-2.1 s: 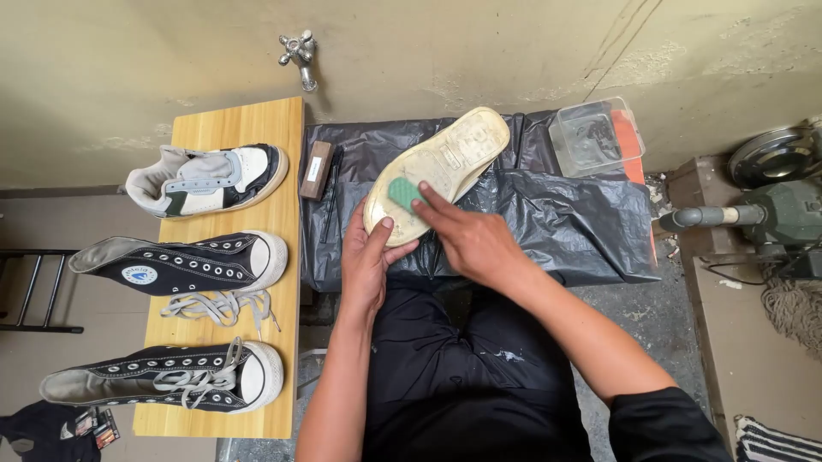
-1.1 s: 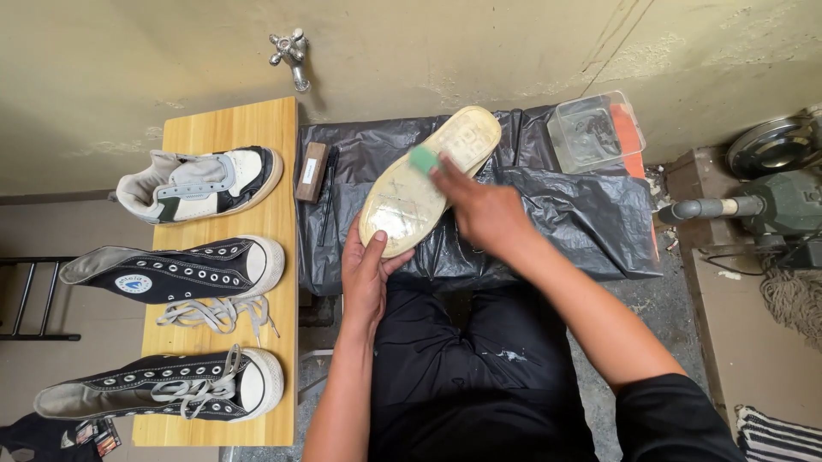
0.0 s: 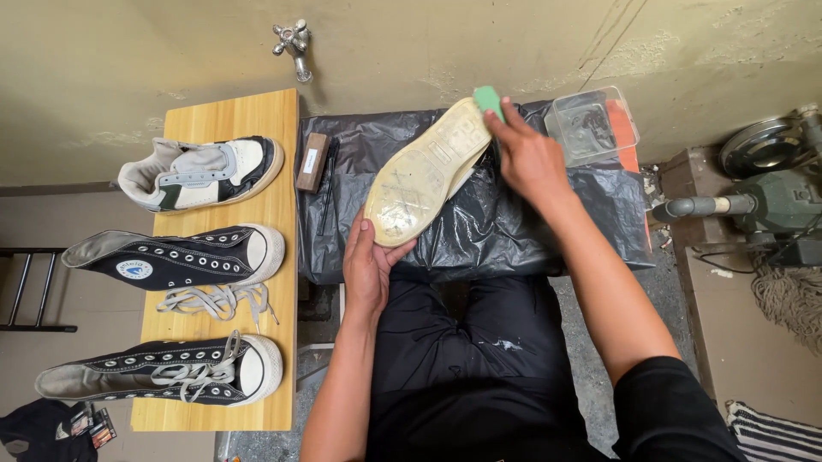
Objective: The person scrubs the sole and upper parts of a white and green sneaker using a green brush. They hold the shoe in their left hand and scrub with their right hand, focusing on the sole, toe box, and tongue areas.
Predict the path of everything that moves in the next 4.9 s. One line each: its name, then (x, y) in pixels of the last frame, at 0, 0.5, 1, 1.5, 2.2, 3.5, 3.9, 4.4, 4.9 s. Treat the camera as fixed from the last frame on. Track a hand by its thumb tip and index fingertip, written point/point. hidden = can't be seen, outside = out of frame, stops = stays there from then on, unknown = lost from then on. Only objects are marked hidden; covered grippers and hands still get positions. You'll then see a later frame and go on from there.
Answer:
green scrub brush: (489, 104) (400, 168) (498, 96) (437, 172) (396, 204) (495, 84) (401, 193) (501, 85) (450, 147)
left hand: (363, 221)/(367, 202) (388, 229)/(369, 205) (382, 235)/(367, 212) (365, 227)/(369, 211) (330, 227)/(373, 203) (399, 233)/(375, 206) stops
right hand: (508, 139)/(481, 119) (442, 200)/(399, 184) (510, 142)/(494, 111) (471, 203)/(439, 190) (437, 233)/(401, 216) (511, 119)/(494, 94) (444, 225)/(407, 207) (519, 129)/(499, 100) (484, 185)/(451, 164)

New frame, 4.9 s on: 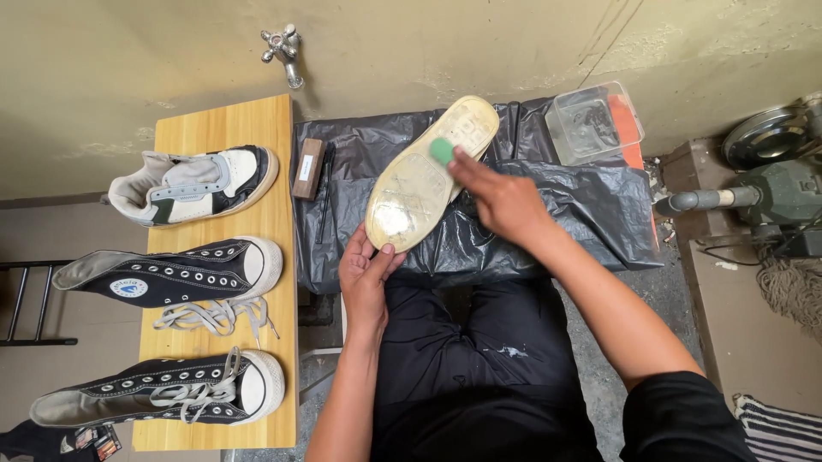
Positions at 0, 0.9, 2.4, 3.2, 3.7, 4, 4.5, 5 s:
white and green sneaker: (428, 173) (427, 169) (438, 165) (443, 174) (454, 179) (451, 172) (432, 168) (421, 167)
green scrub brush: (444, 153) (477, 140) (405, 174) (438, 138) (493, 112) (438, 168) (493, 122) (440, 145)
left hand: (391, 245)/(368, 220) (382, 238)/(365, 215) (399, 242)/(374, 216) (412, 240)/(385, 211) (429, 243)/(390, 208) (417, 242)/(391, 212) (392, 237)/(377, 219) (379, 223)/(384, 217)
right hand: (480, 190)/(445, 170) (502, 178)/(478, 155) (452, 209)/(410, 190) (470, 180)/(439, 158) (503, 158)/(491, 126) (465, 209)/(437, 190) (502, 167)/(487, 138) (473, 180)/(442, 161)

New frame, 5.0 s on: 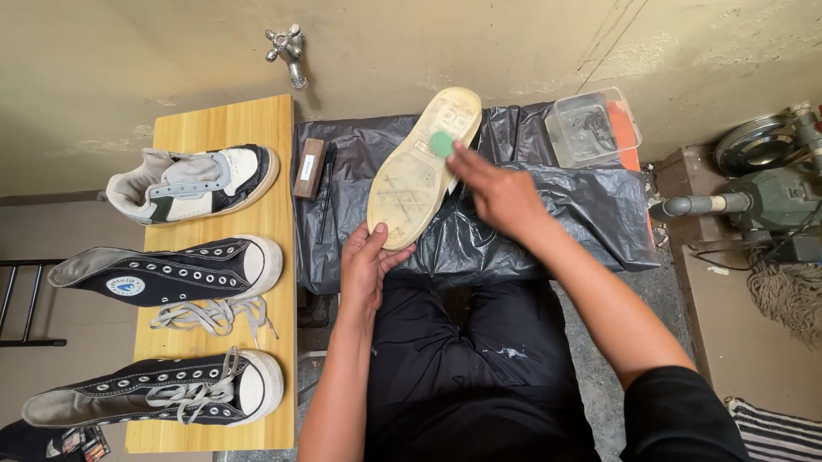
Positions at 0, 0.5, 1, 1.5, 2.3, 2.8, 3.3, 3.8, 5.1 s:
white and green sneaker: (424, 168) (405, 157) (399, 160) (405, 157) (407, 160) (408, 166) (448, 179) (450, 186) (443, 191)
green scrub brush: (443, 146) (419, 157) (409, 126) (372, 184) (381, 175) (469, 76) (409, 227) (510, 118) (442, 154)
left hand: (381, 223)/(386, 217) (351, 212)/(359, 199) (375, 220)/(356, 203) (376, 222)/(358, 205) (383, 229)/(361, 211) (380, 230)/(365, 210) (412, 247)/(404, 234) (416, 255)/(406, 242) (413, 259)/(409, 246)
right hand: (476, 181)/(445, 162) (457, 192)/(422, 174) (455, 154)/(414, 140) (429, 200)/(380, 191) (431, 195)/(388, 184) (491, 115)/(471, 91) (452, 257)/(420, 242) (530, 151)/(510, 130) (496, 183)/(455, 168)

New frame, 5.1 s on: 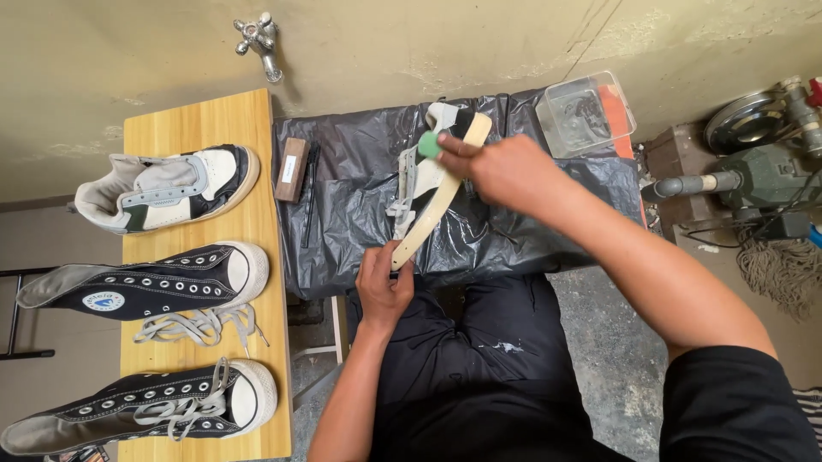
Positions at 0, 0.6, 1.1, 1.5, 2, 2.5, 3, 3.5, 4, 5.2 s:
white and green sneaker: (433, 184) (428, 177) (428, 176) (427, 178) (431, 165) (436, 128) (434, 131) stops
green scrub brush: (430, 145) (407, 197) (491, 93) (446, 136) (507, 90) (475, 119) (465, 81) (461, 194) (462, 120) (463, 202)
left hand: (405, 255)/(400, 242) (403, 253)/(388, 240) (406, 254)/(392, 245) (406, 253)/(394, 244) (410, 241)/(420, 231) (443, 202)/(452, 189) (418, 118)/(385, 98) (438, 123)/(392, 98) (442, 129)/(395, 97) (434, 135)/(393, 100)
right hand: (488, 173)/(445, 159) (461, 225)/(413, 213) (508, 130)/(490, 104) (481, 174)/(450, 155) (518, 120)/(512, 91) (482, 139)/(479, 115) (470, 120)/(462, 90) (474, 233)/(459, 204) (469, 161)/(458, 132) (486, 237)/(464, 216)

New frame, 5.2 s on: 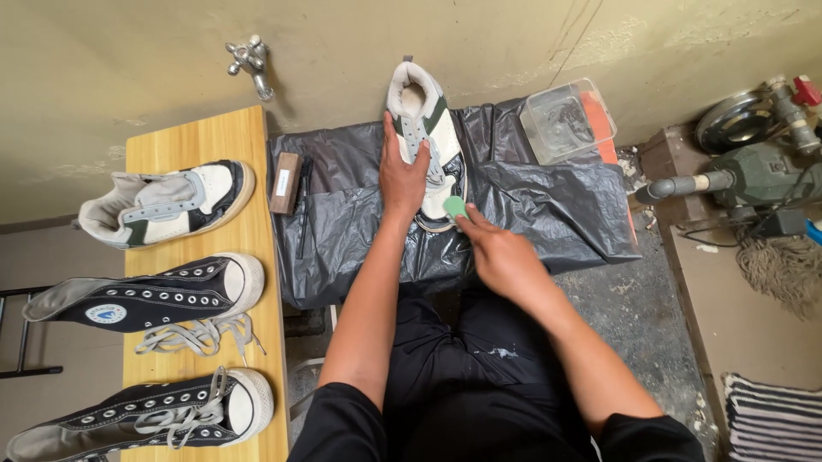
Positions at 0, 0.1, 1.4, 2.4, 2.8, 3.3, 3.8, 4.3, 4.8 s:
green scrub brush: (455, 209) (460, 197) (425, 123) (438, 156) (469, 138) (440, 157) (461, 86) (465, 154) (440, 96)
right hand: (478, 243)/(456, 223) (486, 222)/(465, 198) (455, 160)/(426, 134) (477, 189)/(442, 168) (494, 178)/(469, 151) (479, 195)/(445, 170) (474, 117)/(468, 82) (484, 191)/(467, 159) (460, 142)/(439, 105)

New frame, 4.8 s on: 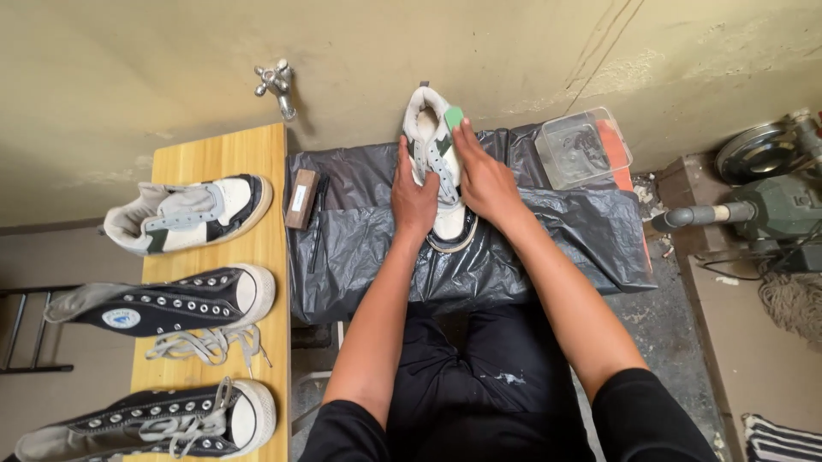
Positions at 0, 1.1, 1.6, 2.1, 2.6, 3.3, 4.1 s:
green scrub brush: (453, 119) (470, 201) (505, 201) (399, 137) (395, 153) (398, 152) (400, 181)
left hand: (429, 176)/(401, 139) (429, 172)/(400, 135) (457, 232)/(437, 200) (478, 230)/(465, 202) (476, 226)/(464, 198) (468, 247)/(444, 216) (469, 247)/(416, 214)
right hand: (472, 165)/(452, 128) (492, 248)/(471, 214) (519, 240)/(510, 204) (434, 153)/(410, 149) (432, 170)/(407, 164) (439, 174)/(411, 161) (444, 204)/(411, 198)

